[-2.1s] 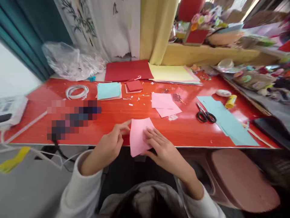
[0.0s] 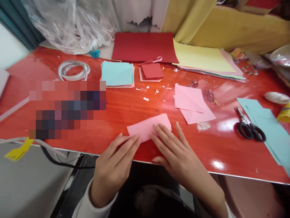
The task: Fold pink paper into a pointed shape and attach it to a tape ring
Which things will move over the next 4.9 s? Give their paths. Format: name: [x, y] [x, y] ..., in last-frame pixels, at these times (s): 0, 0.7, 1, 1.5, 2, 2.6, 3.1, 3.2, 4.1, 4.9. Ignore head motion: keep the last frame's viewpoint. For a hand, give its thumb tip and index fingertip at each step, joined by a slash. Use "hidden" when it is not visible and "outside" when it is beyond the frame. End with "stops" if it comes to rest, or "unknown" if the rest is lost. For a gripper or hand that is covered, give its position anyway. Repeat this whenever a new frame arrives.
pink square paper sheet: [149, 128] [147, 129] [147, 129] [147, 129] [147, 129] [146, 127] [148, 131] [148, 132] [167, 154] [187, 183]
left hand: [131, 150]/[141, 140] [131, 150]/[141, 141] [132, 150]/[142, 141] [132, 149]/[141, 140] [142, 150]/[146, 139] [154, 155]/[153, 137] [130, 162]/[135, 143] [130, 162]/[136, 143] [138, 165]/[136, 161] [191, 189]/[180, 158]
right hand: [153, 155]/[150, 133] [159, 150]/[152, 134] [158, 150]/[152, 134] [157, 150]/[151, 133] [158, 148]/[152, 132] [162, 148]/[153, 134] [172, 150]/[160, 136] [176, 152]/[164, 138] [181, 163]/[168, 143] [191, 167]/[201, 178]

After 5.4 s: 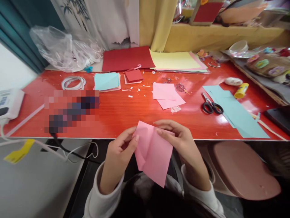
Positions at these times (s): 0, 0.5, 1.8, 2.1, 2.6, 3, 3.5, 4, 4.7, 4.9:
pink square paper sheet: [153, 151] [152, 151] [154, 157] [154, 157] [154, 159] [153, 160] [151, 153] [150, 152] [148, 147] [147, 147]
left hand: [137, 138]/[139, 127] [138, 139]/[147, 130] [150, 138]/[150, 140] [150, 138]/[149, 142] [151, 139]/[146, 146] [149, 146]/[146, 154] [149, 143]/[147, 148] [144, 132]/[148, 132] [144, 131]/[146, 134] [143, 132]/[146, 134]
right hand: [157, 130]/[155, 126] [157, 131]/[148, 128] [152, 132]/[152, 137] [152, 131]/[152, 137] [150, 134]/[150, 138] [150, 136]/[149, 141] [154, 135]/[153, 136] [166, 141]/[151, 133] [153, 134]/[145, 129] [148, 140]/[138, 127]

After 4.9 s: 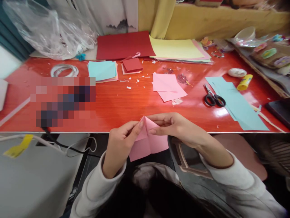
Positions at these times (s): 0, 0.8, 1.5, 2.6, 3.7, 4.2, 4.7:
pink square paper sheet: [148, 140] [147, 140] [149, 142] [147, 143] [149, 134] stops
left hand: [143, 125]/[146, 127] [145, 130]/[146, 123] [147, 130]/[147, 126] [147, 120]/[145, 125] [148, 124]/[143, 130] stops
right hand: [150, 133]/[138, 119] [150, 138]/[148, 137] [150, 139]/[143, 132] [147, 134]/[165, 136] [150, 125]/[158, 136] [147, 128]/[152, 134] [147, 124]/[156, 135]

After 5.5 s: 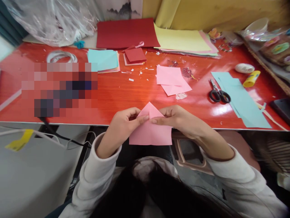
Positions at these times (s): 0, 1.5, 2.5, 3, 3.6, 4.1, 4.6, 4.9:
pink square paper sheet: [150, 127] [150, 128] [141, 125] [140, 128] [141, 134] [140, 140] [143, 140] [142, 141]
left hand: [152, 115]/[147, 120] [149, 106]/[146, 110] [141, 108]/[138, 106] [136, 116]/[135, 109] [133, 121]/[139, 114] [137, 121]/[142, 116] [144, 131]/[149, 122] [142, 128]/[147, 122]
right hand: [150, 121]/[164, 126] [155, 122]/[170, 125] [147, 114]/[153, 115] [149, 118]/[147, 114] [152, 120]/[147, 113] [151, 121]/[146, 118] [150, 120]/[150, 120] [150, 120]/[145, 118]

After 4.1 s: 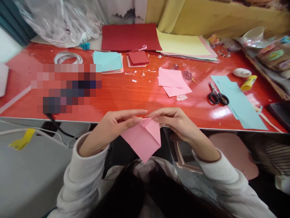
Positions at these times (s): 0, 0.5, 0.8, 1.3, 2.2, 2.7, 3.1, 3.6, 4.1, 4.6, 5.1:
pink square paper sheet: [144, 137] [146, 138] [145, 138] [145, 139] [151, 141] [152, 140] [153, 137] [154, 137] [157, 133] [170, 120] [170, 123]
left hand: [141, 119]/[145, 114] [147, 129]/[152, 120] [146, 126]/[150, 120] [149, 128]/[144, 124] [150, 128]/[150, 130] [149, 129]/[149, 130] [148, 132]/[146, 136] [136, 149]/[136, 150] [148, 121]/[143, 115] [160, 131]/[153, 135] [153, 130]/[154, 119]
right hand: [154, 120]/[149, 117] [153, 119]/[153, 118] [153, 118]/[148, 117] [149, 120]/[147, 123] [149, 113]/[160, 126] [149, 114]/[157, 124] [153, 110]/[158, 122] [154, 110]/[161, 121] [182, 99]/[167, 109] [159, 128]/[157, 138] [160, 129]/[158, 136]

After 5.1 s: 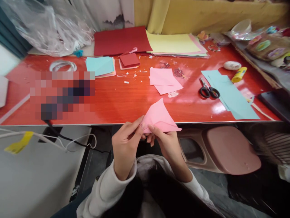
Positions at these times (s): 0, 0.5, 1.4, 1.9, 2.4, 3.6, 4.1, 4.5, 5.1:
pink square paper sheet: [159, 119] [162, 122] [163, 123] [163, 121] [146, 121] [136, 130] [129, 134] [143, 160] [147, 135]
left hand: [144, 126]/[144, 117] [144, 131]/[149, 121] [146, 131]/[143, 139] [144, 132]/[143, 140] [140, 128]/[138, 134] [153, 135]/[156, 138] [139, 130]/[138, 131] [134, 144]/[135, 140] [141, 135]/[140, 128]
right hand: [150, 125]/[149, 132] [150, 127]/[148, 133] [149, 126]/[146, 130] [150, 125]/[148, 131] [137, 137]/[137, 142] [137, 148]/[141, 157] [140, 155]/[142, 165] [157, 168]/[174, 173] [148, 130]/[146, 133]

